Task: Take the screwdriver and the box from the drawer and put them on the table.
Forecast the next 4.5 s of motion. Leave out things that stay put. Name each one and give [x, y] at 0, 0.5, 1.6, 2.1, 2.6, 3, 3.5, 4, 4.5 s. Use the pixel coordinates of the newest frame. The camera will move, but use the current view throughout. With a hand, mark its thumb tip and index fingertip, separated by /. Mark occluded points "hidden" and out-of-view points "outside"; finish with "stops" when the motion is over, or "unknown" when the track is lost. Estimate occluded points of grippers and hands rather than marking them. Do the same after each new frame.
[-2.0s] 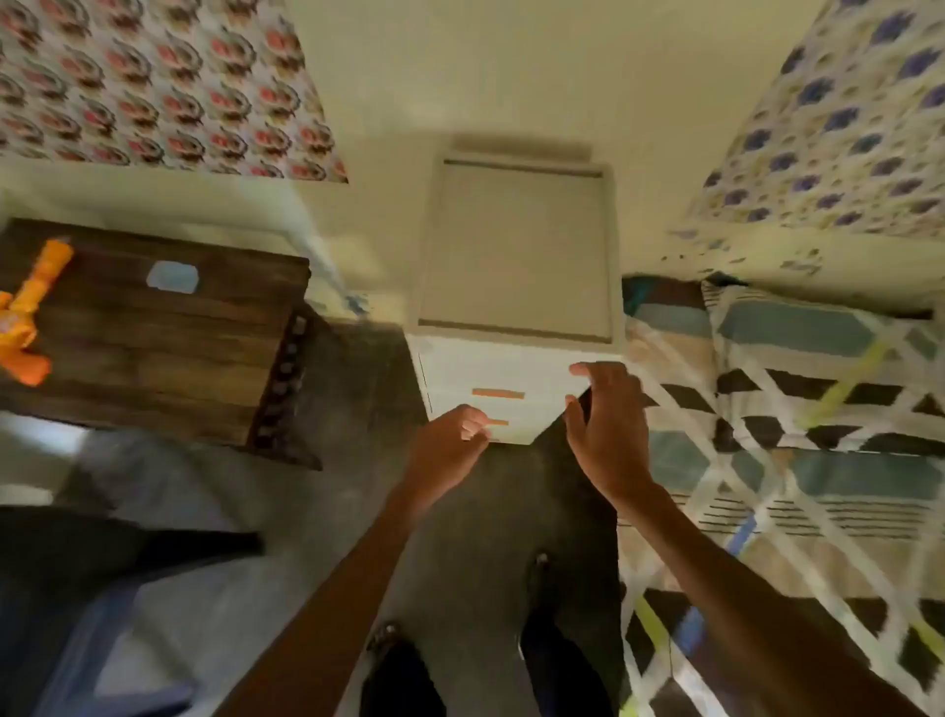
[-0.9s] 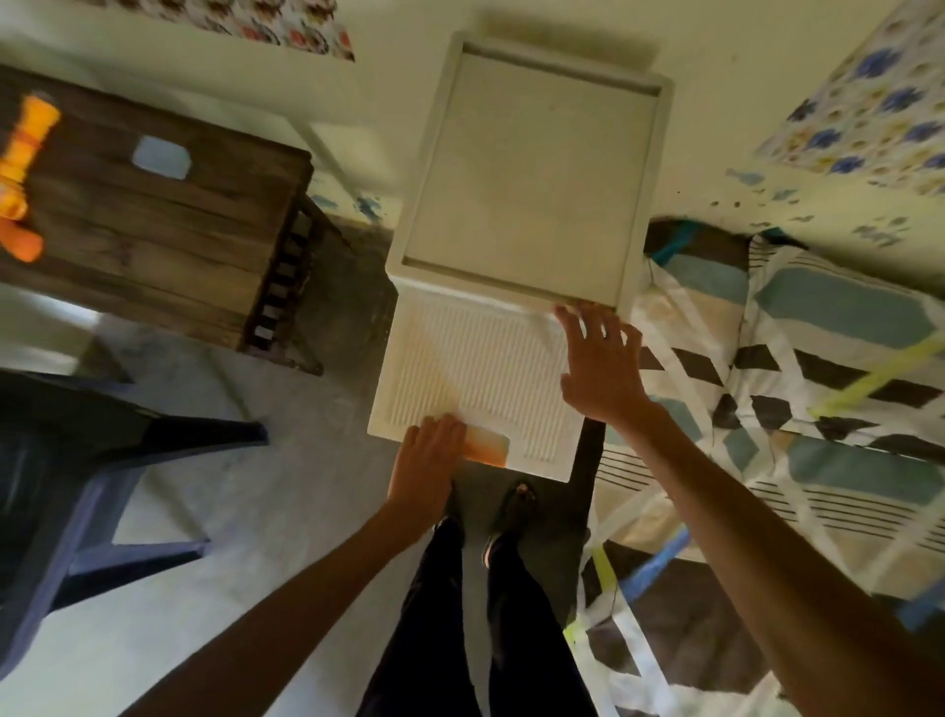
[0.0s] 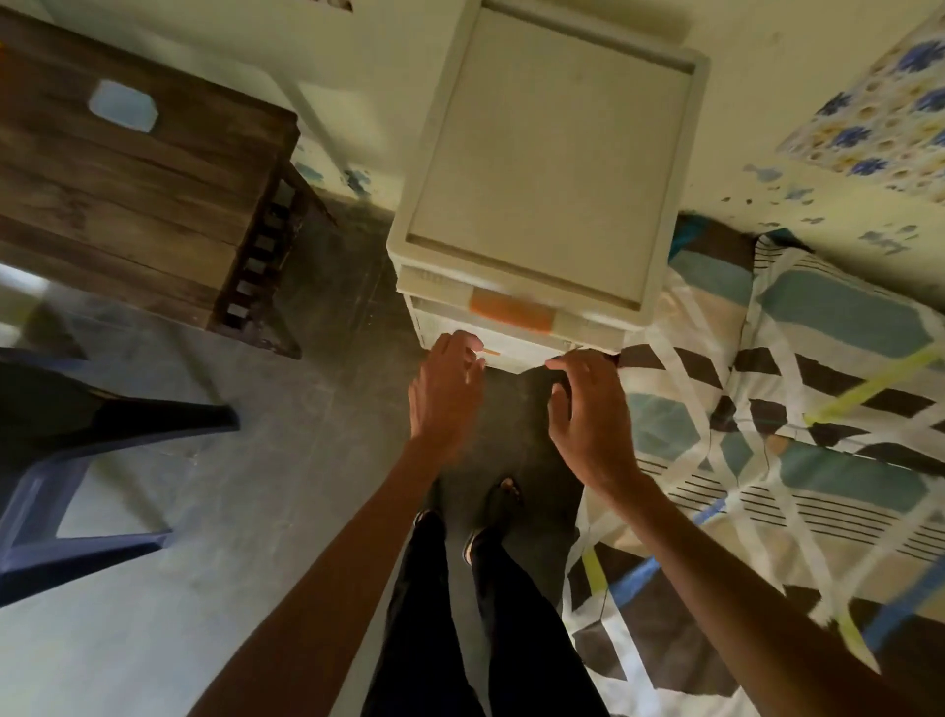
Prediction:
white ribbed cabinet flap with orange handle: [511, 310] [511, 310] [511, 310] [511, 310] [511, 310] [509, 316] [486, 379] [491, 327] [485, 312]
yellow screwdriver: hidden hidden [470, 388] [490, 224] [507, 194] stops
cream lidded plastic box: hidden [485, 291] [516, 387] [591, 255] [577, 202] stops
left hand: [479, 357]/[482, 350] [449, 320]/[455, 311] [458, 413]/[457, 426] [490, 258]/[495, 269] [513, 218]/[503, 234] [518, 328]/[515, 307] [482, 437]/[485, 426] [476, 383]/[495, 357] [476, 361]/[496, 334]
right hand: [553, 383]/[553, 359] [510, 334]/[510, 339] [538, 417]/[542, 418] [615, 285]/[621, 288] [616, 239]/[599, 253] [567, 313]/[573, 298] [587, 312]/[572, 315] [579, 338]/[582, 295] [575, 311]/[577, 287]

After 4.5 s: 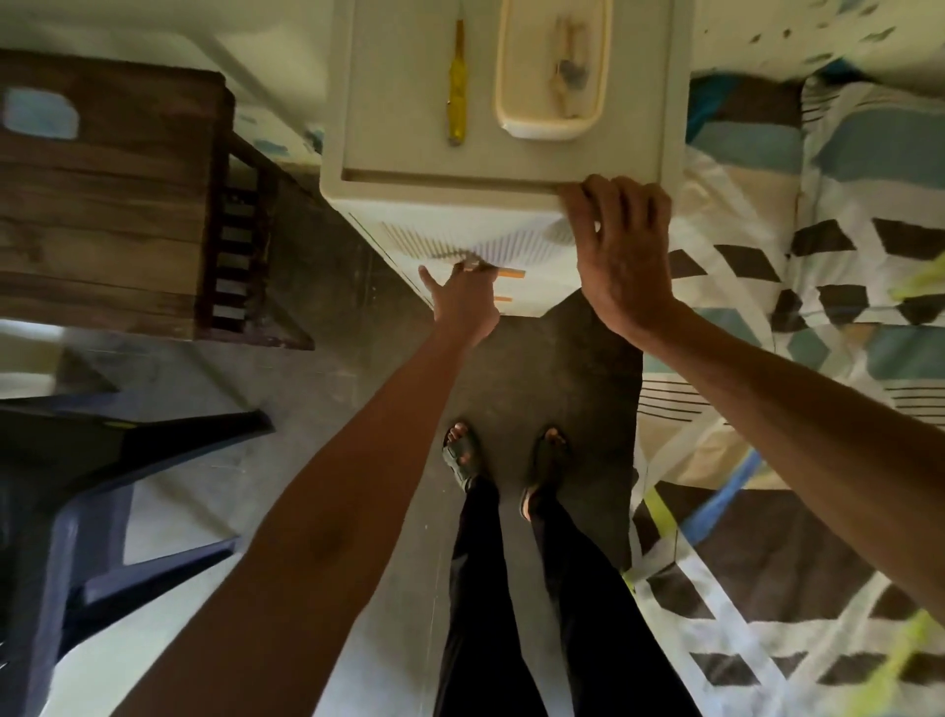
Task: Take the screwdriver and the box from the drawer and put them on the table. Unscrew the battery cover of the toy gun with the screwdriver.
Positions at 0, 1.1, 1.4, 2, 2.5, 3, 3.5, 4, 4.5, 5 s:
yellow screwdriver: [458, 81] [458, 81] [460, 67] [253, 60] outside [25, 177] [99, 189] stops
cream lidded plastic box: [552, 62] [552, 62] [555, 59] [361, 14] [48, 73] [95, 166] [133, 184] [128, 182] stops
left hand: [477, 307]/[495, 270] [448, 124]/[449, 128] [468, 94]/[437, 95] [243, 84]/[253, 108] outside [20, 193]/[17, 208] [93, 202]/[92, 205] [97, 206]/[95, 207] [4, 178]/[7, 171] outside
right hand: [581, 214]/[577, 179] [639, 92]/[655, 86] [595, 80]/[604, 90] [399, 39]/[414, 45] [58, 78]/[94, 102] [112, 195]/[108, 190] [154, 212]/[142, 204] [149, 200]/[144, 201] [80, 140]/[73, 140] outside

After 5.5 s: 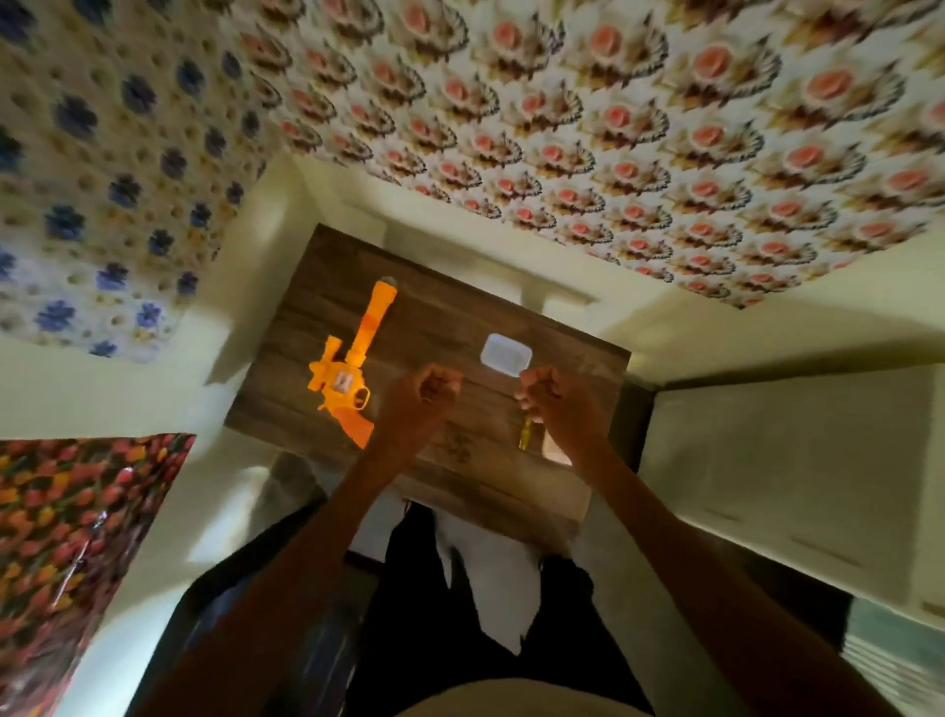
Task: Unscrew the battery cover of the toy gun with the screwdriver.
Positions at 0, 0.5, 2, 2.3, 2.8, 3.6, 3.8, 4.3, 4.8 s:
yellow screwdriver: [526, 432] [526, 432] [526, 432] [526, 432] [526, 432] [526, 432] [526, 432] [523, 416] [456, 423]
orange toy gun: [344, 383] [344, 383] [344, 383] [344, 383] [344, 383] [339, 376] [344, 378] [373, 377] [377, 371]
left hand: [458, 387]/[459, 381] [424, 367]/[431, 362] [434, 354]/[439, 353] [427, 357]/[431, 362] [351, 435]/[355, 444] [332, 417]/[344, 409] [354, 417]/[362, 405] [389, 417]/[389, 412] [389, 415]/[393, 402]
right hand: [526, 378]/[520, 387] [484, 388]/[482, 389] [451, 359]/[450, 356] [447, 372]/[445, 366] [407, 464]/[400, 467] [345, 453]/[359, 432] [357, 458]/[364, 434] [490, 436]/[506, 429] [446, 445]/[447, 435]

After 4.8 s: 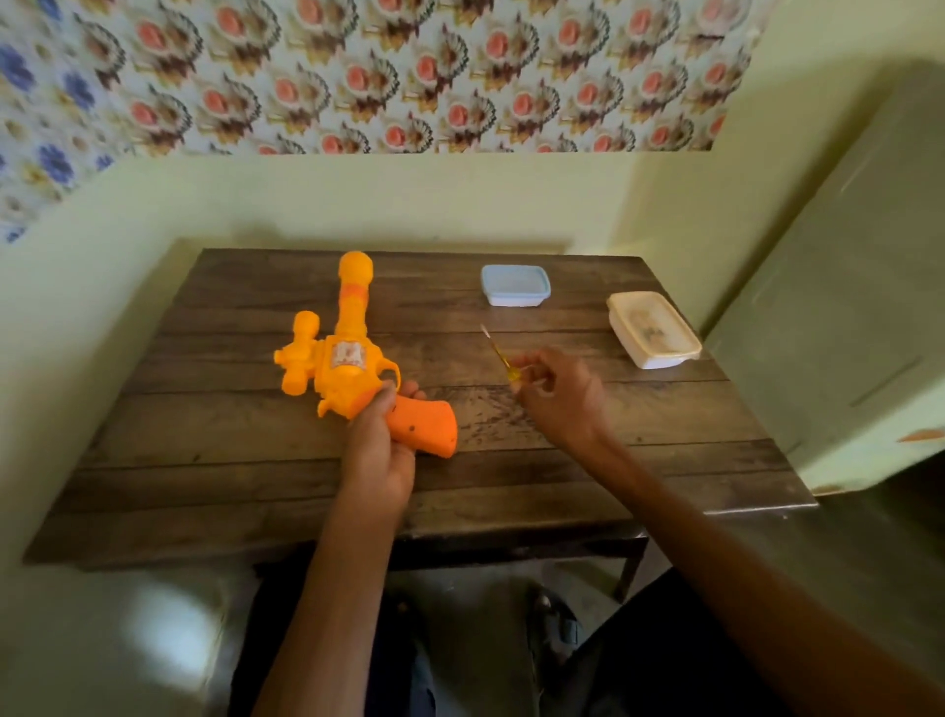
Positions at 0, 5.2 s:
yellow screwdriver: [508, 367] [377, 410]
orange toy gun: [349, 356] [316, 352]
left hand: [397, 383]/[394, 373] [337, 377]/[349, 379]
right hand: [516, 382]/[508, 361] [355, 397]/[373, 381]

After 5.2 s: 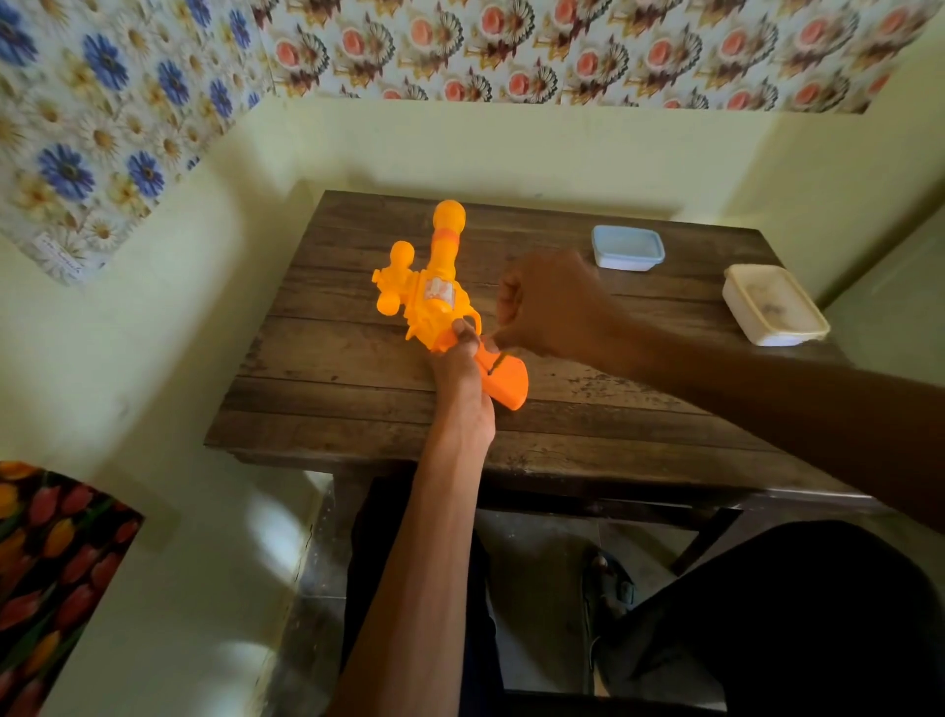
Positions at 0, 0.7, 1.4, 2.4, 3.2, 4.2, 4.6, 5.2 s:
yellow screwdriver: [502, 352] [511, 352] [504, 343] [509, 334] [504, 336] [508, 338] [509, 352] [524, 351]
right hand: [495, 334]/[512, 322] [501, 296]/[523, 320] [481, 279]/[517, 306] [499, 326]/[497, 311] [492, 340]/[496, 326] [496, 345]/[504, 329] [497, 372]/[495, 337] [522, 366]/[511, 339]

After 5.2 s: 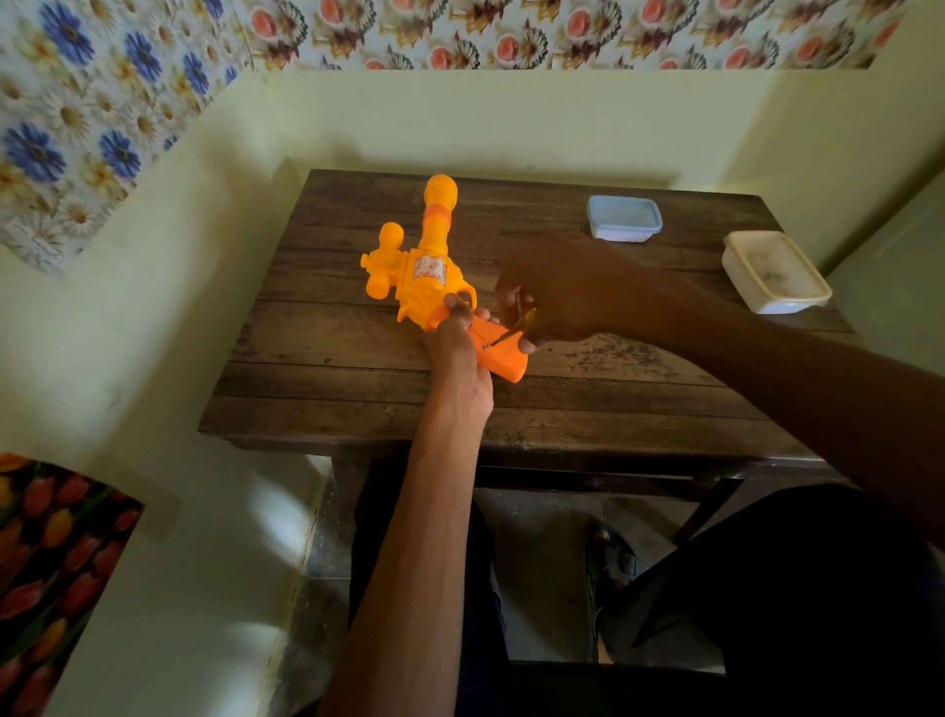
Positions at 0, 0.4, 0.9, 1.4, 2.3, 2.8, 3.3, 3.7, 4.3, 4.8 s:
yellow screwdriver: [518, 325] [549, 303] [552, 297] [571, 314] stops
orange toy gun: [430, 271] [430, 271] [435, 270] [444, 256] [507, 235] [490, 228] [432, 246] [441, 250] [431, 264] [429, 267]
left hand: [465, 294]/[475, 299] [460, 289]/[471, 304] [464, 291]/[468, 294] [459, 286]/[476, 281] [548, 289]/[506, 245] [525, 275]/[482, 246] [456, 285]/[453, 287] [465, 293]/[457, 290] [460, 303]/[450, 291] [455, 303]/[443, 296]
right hand: [516, 341]/[505, 314] [554, 310]/[553, 301] [551, 304]/[552, 303] [532, 298]/[516, 313] [520, 318]/[500, 321] [531, 356]/[505, 332] [644, 311]/[644, 299] [645, 317]/[652, 304] [650, 331]/[665, 325] [655, 333]/[668, 328]

